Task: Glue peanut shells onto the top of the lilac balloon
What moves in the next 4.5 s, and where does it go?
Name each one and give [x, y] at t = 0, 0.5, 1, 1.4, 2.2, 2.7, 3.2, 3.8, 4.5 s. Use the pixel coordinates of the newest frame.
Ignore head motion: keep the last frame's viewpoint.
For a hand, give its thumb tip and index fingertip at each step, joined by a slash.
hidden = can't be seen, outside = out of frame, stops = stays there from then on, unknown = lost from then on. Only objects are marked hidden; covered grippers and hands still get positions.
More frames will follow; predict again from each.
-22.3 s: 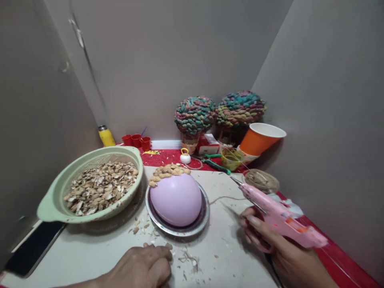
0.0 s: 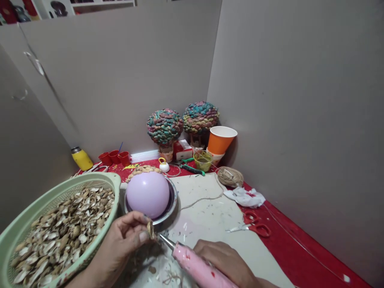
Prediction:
peanut shell: [151, 230] [153, 237] [154, 239] [155, 240] [155, 239] [154, 236] [152, 233] [151, 231] [154, 233]
left hand: [149, 231]/[149, 223] [153, 238]/[153, 230] [154, 241]/[153, 234] [156, 242]/[153, 234] [154, 239]/[150, 228] [152, 238]/[148, 224] [150, 233]/[146, 219] [149, 231]/[144, 216] [152, 236]/[146, 221]
right hand: [200, 281]/[198, 278] [187, 281]/[200, 282] [191, 284]/[202, 285] [182, 277]/[205, 284] [188, 276]/outside [193, 279]/outside [189, 280]/outside [185, 284]/[210, 287] [188, 277]/outside

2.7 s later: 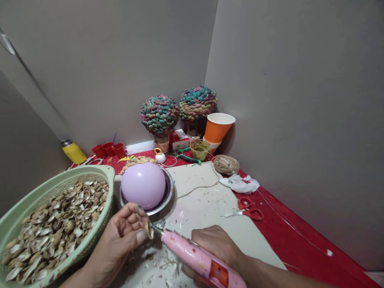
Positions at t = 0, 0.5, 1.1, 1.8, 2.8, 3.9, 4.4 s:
left hand: [147, 230]/[143, 216] [144, 226]/[141, 212] [144, 224]/[138, 208] [147, 228]/[141, 214] [147, 225]/[139, 212] [143, 224]/[136, 211] [143, 222]/[136, 211]
right hand: [188, 266]/[207, 274] [185, 265]/[207, 272] [181, 268]/[205, 270] [184, 265]/[207, 275] [189, 273]/[202, 267] [183, 257]/[206, 265] [181, 264]/[205, 269]

